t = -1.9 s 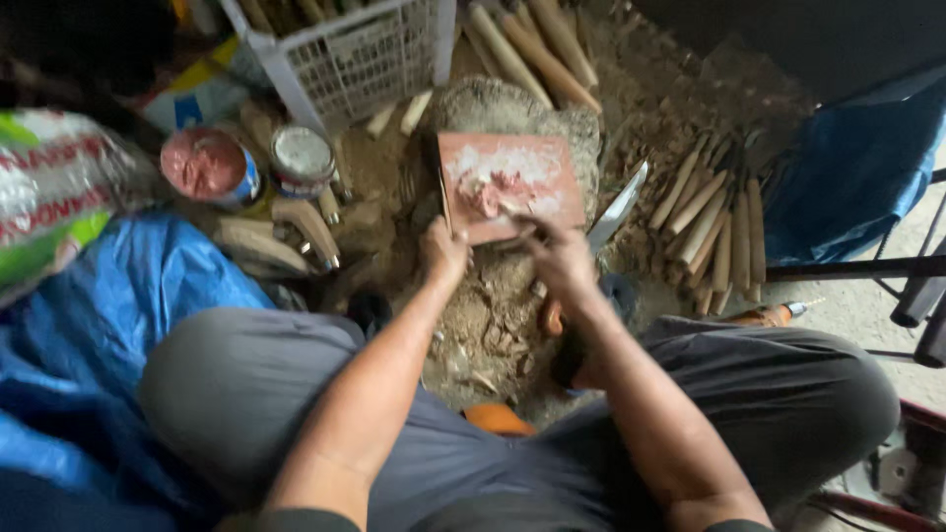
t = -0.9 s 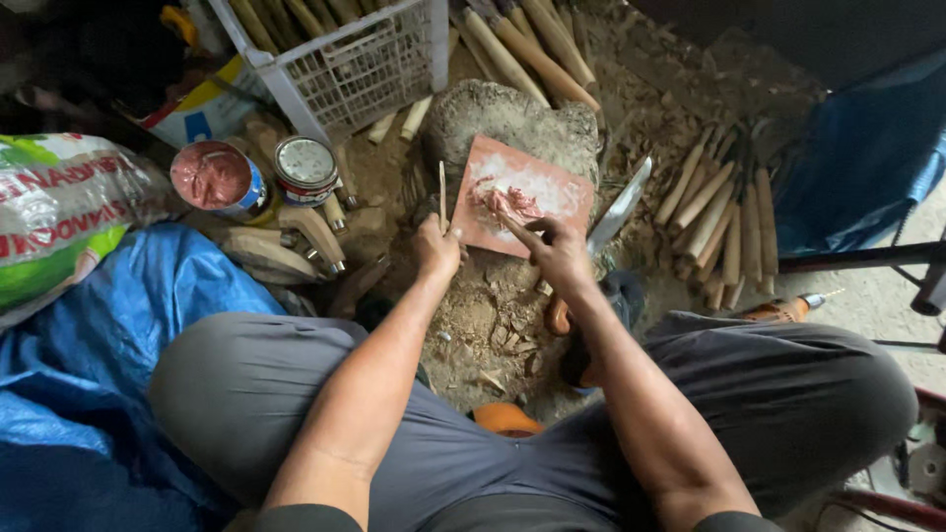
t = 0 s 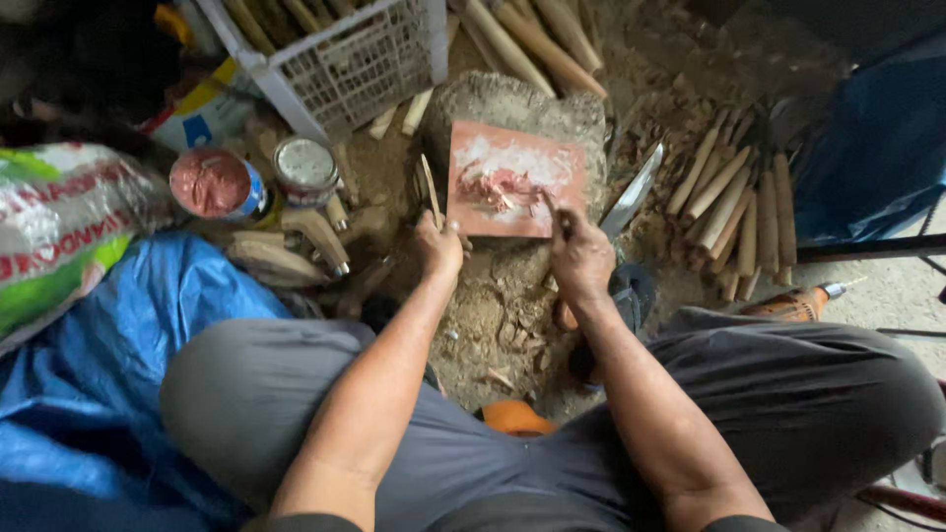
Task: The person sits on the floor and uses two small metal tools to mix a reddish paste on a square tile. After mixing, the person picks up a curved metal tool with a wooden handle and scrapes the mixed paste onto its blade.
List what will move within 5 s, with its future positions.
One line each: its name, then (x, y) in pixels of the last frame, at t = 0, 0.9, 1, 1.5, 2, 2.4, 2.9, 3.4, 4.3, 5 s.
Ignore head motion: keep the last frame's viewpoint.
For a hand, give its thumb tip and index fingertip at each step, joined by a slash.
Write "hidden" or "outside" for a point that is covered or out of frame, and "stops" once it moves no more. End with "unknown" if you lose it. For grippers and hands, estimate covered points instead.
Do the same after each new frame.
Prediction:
square reddish tile: (516, 182) (526, 184) (527, 184) (542, 194) (538, 187) (537, 182) (541, 174) (544, 170) (541, 172) (526, 179)
flat mixing spatula: (553, 211) (519, 213) (514, 208) (542, 227) (524, 215) (521, 200) (518, 206) (515, 190) (553, 174) (540, 166)
thin mixing stick: (430, 188) (479, 200) (478, 201) (479, 204) (477, 205) (473, 203) (459, 178) (465, 166) (457, 153) (453, 160)
left hand: (456, 220)/(451, 222) (480, 236)/(465, 226) (476, 233)/(456, 219) (478, 231)/(448, 215) (485, 233)/(461, 235) (487, 225)/(454, 221) (492, 213)/(483, 219) (499, 207)/(491, 225) (487, 189)/(482, 196) (466, 189)/(458, 197)
right hand: (555, 215)/(559, 207) (525, 218)/(530, 208) (521, 212)/(530, 205) (548, 233)/(549, 223) (535, 231)/(536, 222) (530, 211)/(528, 200) (522, 224)/(531, 193) (523, 220)/(518, 206) (565, 182)/(562, 172) (553, 181)/(549, 164)

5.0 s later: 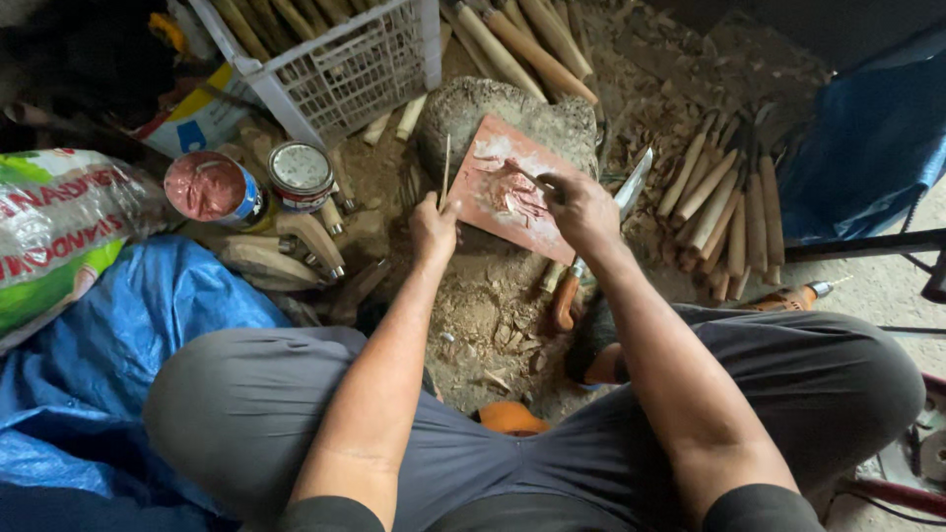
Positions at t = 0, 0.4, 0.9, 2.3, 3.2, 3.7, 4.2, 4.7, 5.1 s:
square reddish tile: (519, 191) (520, 191) (503, 167) (505, 170) (503, 167) (508, 164) stops
flat mixing spatula: (532, 177) (528, 196) (532, 183) (552, 185) (547, 176) (519, 180) (513, 204) (524, 185) (541, 180)
thin mixing stick: (446, 170) (440, 171) (415, 166) (441, 183) stops
right hand: (545, 193)/(542, 175) (537, 194)/(527, 191) (550, 208)/(545, 179) (559, 198)/(559, 180) (553, 187)/(552, 166) (530, 192)/(525, 173) (527, 219)/(517, 200) (533, 186)/(526, 171) (547, 188)/(548, 173)

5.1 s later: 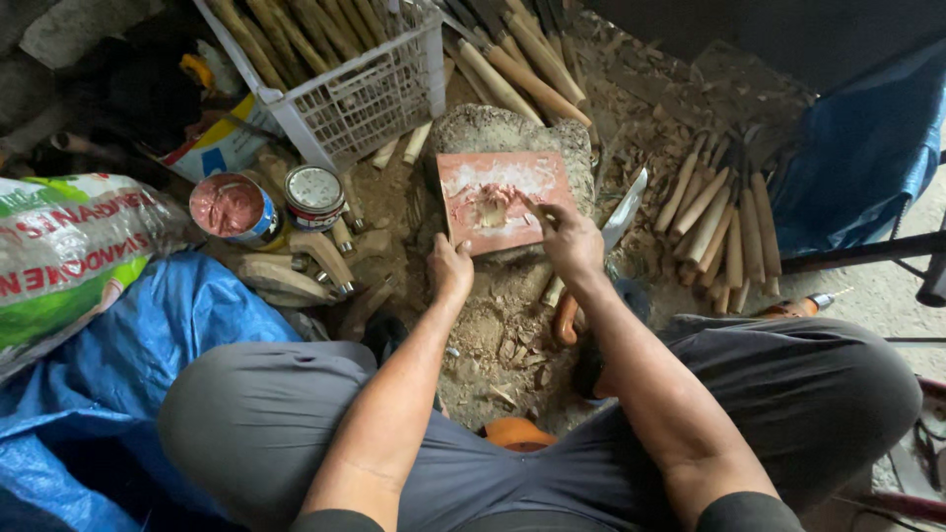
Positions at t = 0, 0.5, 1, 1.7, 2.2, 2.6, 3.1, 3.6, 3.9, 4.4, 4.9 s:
flat mixing spatula: (535, 211) (506, 219) (515, 220) (522, 210) (499, 203) (516, 219) (513, 210) (510, 222) (545, 215) (516, 240) (514, 241)
thin mixing stick: (446, 213) (443, 213) (436, 193) (432, 198) (434, 197) (433, 199) (434, 203) (434, 203) (431, 194) (429, 207) (441, 209)
left hand: (470, 238)/(451, 238) (466, 238)/(448, 236) (458, 221)/(439, 211) (452, 224)/(436, 221) (461, 231)/(434, 222) (459, 230)/(436, 229) (459, 230)/(429, 220) (464, 234)/(443, 238) (458, 224)/(438, 230) (459, 231)/(441, 240) (468, 239)/(451, 250)
right hand: (540, 218)/(541, 205) (522, 237)/(506, 217) (527, 229)/(522, 214) (529, 213)/(531, 204) (507, 213)/(499, 203) (525, 223)/(523, 213) (517, 212)/(515, 202) (520, 228)/(517, 218) (556, 228)/(555, 211) (522, 250)/(522, 233) (515, 245)/(519, 234)

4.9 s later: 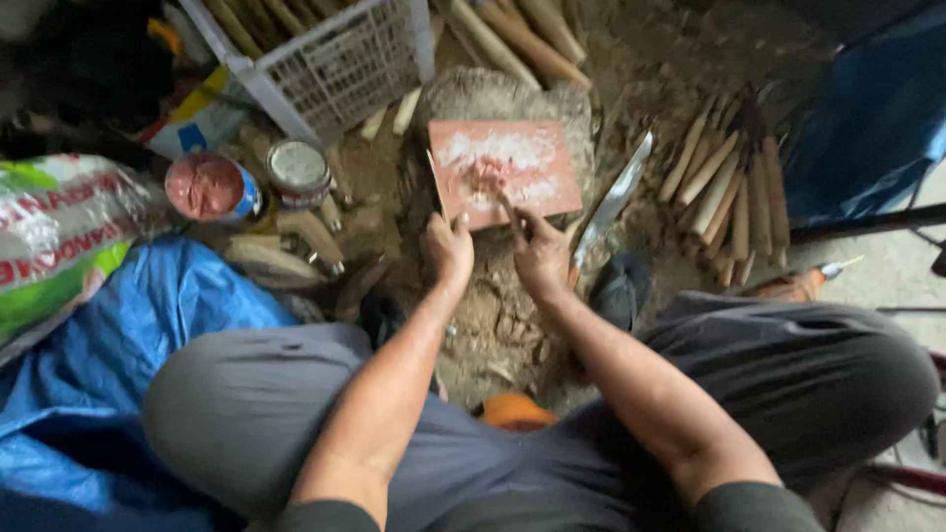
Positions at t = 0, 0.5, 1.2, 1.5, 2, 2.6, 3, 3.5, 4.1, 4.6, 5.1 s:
flat mixing spatula: (511, 216) (510, 215) (498, 206) (514, 197) (507, 176) (515, 192) (514, 195) (537, 181) (507, 193) (530, 203) (521, 202)
thin mixing stick: (436, 183) (442, 184) (451, 186) (455, 183) (465, 191) (452, 185) (451, 184) (454, 183) (451, 180) (460, 178) (460, 182)
right hand: (513, 220)/(516, 208) (516, 231)/(521, 219) (501, 216)/(507, 201) (522, 216)/(526, 201) (520, 196)/(512, 179) (519, 196)/(522, 179) (526, 201)/(522, 182) (543, 185)/(548, 176) (529, 215)/(508, 194) (528, 204)/(536, 197) (536, 220)/(521, 202)

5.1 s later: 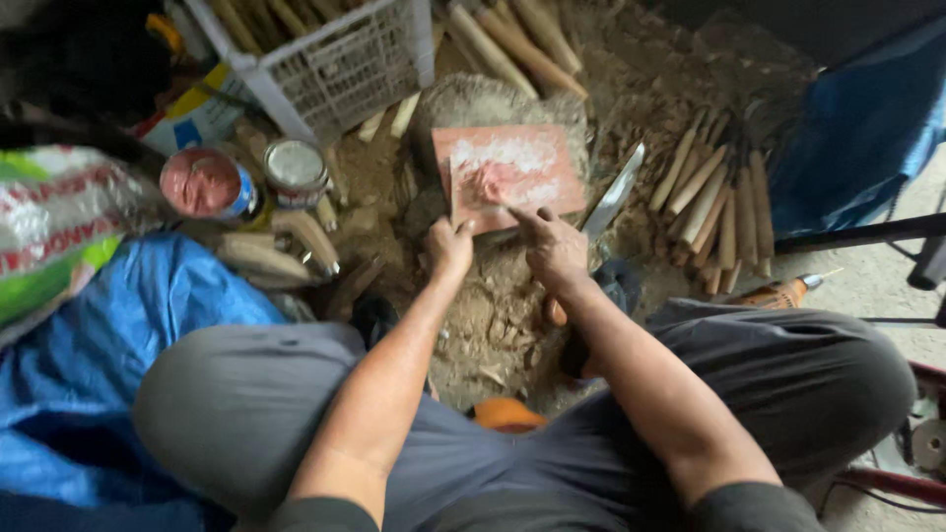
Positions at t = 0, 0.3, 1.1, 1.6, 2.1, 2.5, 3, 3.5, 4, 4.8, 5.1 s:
square reddish tile: (508, 177) (509, 175) (509, 176) (502, 175) (506, 180) (504, 176) (505, 182) (510, 178) (499, 173) (491, 174) (488, 174)
flat mixing spatula: (513, 210) (503, 222) (519, 209) (539, 204) (544, 213) (519, 207) (514, 199) (511, 200) (524, 185) (552, 195) (537, 188)
thin mixing stick: (452, 189) (452, 186) (451, 187) (444, 184) (447, 189) (446, 185) (449, 193) (450, 191) (432, 148) (448, 163) (441, 174)
left hand: (475, 217)/(456, 224) (471, 215)/(454, 226) (472, 212)/(458, 222) (461, 210)/(446, 218) (465, 219)/(448, 227) (463, 217)/(450, 220) (466, 219)/(449, 226) (464, 214)/(446, 214) (434, 187)/(425, 168) (450, 204)/(444, 202) (448, 214)/(445, 213)
right hand: (527, 228)/(513, 210) (518, 236)/(511, 218) (539, 228)/(534, 211) (548, 215)/(554, 204) (545, 218)/(548, 203) (525, 219)/(526, 199) (523, 209)/(524, 192) (516, 206)/(523, 196) (535, 197)/(538, 182) (551, 206)/(553, 194) (548, 204)/(550, 188)

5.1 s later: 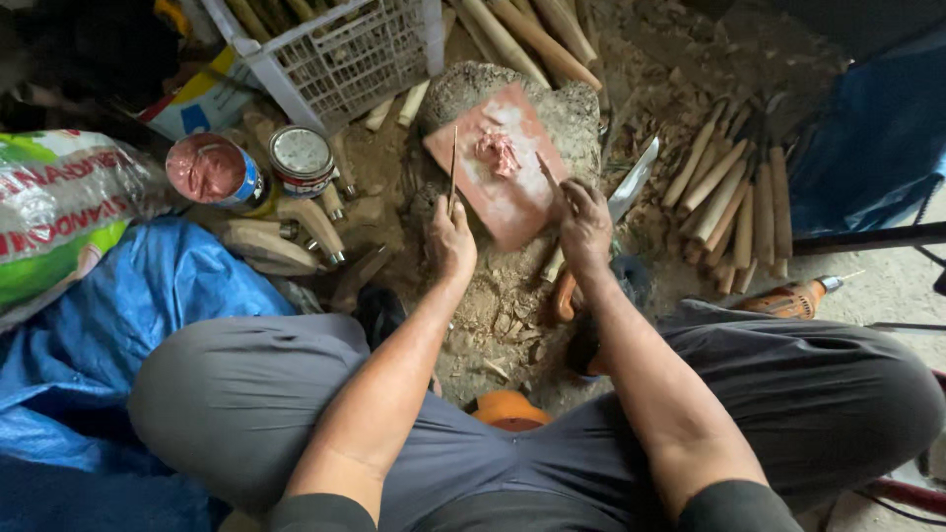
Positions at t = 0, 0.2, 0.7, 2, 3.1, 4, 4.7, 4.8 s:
square reddish tile: (501, 166) (505, 169) (503, 168) (500, 183) (508, 183) (509, 189) stops
flat mixing spatula: (551, 180) (542, 191) (545, 133) (526, 146) (515, 197) (524, 206) (534, 201) (534, 205)
thin mixing stick: (454, 164) (452, 161) (453, 164) (462, 176) (468, 179) stops
left hand: (459, 205)/(456, 204) (455, 199)/(442, 191) (451, 198)/(447, 191) (443, 211)/(440, 189) (450, 216)/(446, 195) stops
right hand: (562, 197)/(564, 181) (550, 210)/(556, 193) (561, 141)/(554, 127) (547, 150)/(531, 143) (534, 216)/(512, 196) (538, 221)/(525, 206) (550, 210)/(544, 194) (538, 206)/(539, 203)

